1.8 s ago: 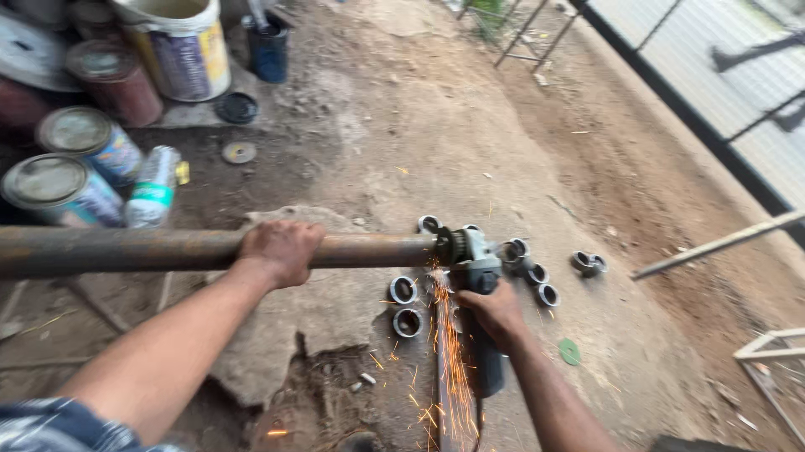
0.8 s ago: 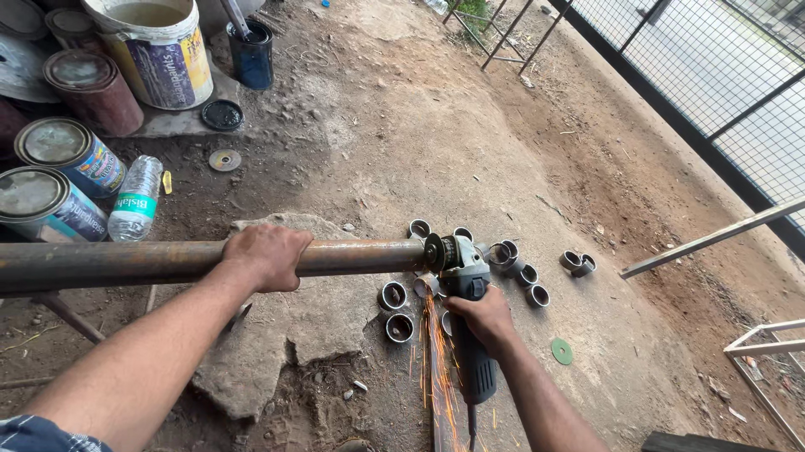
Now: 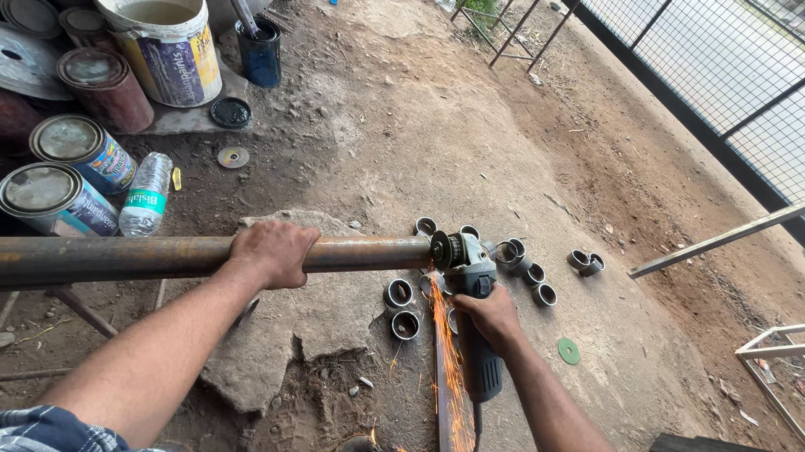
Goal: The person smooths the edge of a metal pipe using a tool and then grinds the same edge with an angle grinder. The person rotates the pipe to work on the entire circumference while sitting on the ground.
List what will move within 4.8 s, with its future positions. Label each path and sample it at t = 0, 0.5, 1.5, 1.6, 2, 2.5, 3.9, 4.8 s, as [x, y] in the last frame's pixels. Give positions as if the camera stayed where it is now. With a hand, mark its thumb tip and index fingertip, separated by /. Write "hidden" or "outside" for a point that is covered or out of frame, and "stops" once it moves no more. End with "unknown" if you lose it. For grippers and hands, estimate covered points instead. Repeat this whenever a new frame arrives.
left hand: [293, 270]/[302, 250] [291, 265]/[300, 250] [290, 265]/[300, 250] [292, 265]/[300, 250] [290, 264]/[300, 247] [295, 278]/[303, 249] [293, 246]/[300, 242] [293, 253]/[300, 242]

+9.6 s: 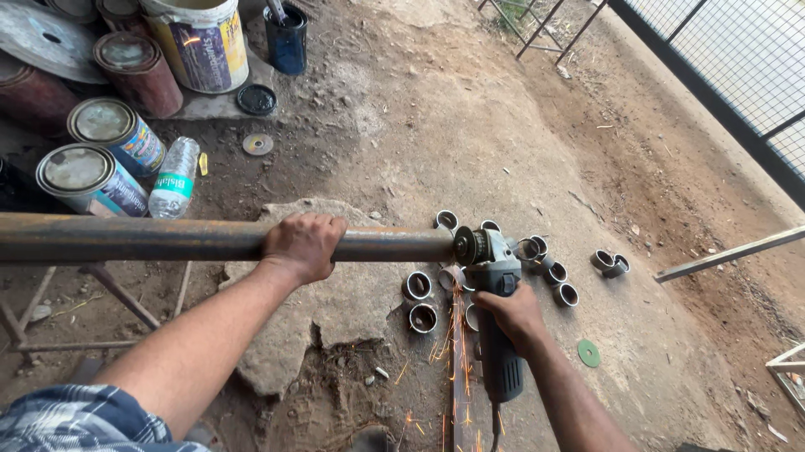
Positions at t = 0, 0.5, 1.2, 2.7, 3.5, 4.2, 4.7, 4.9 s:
left hand: [319, 243]/[327, 235] [318, 243]/[325, 235] [321, 262]/[333, 238] [316, 253]/[327, 238] stops

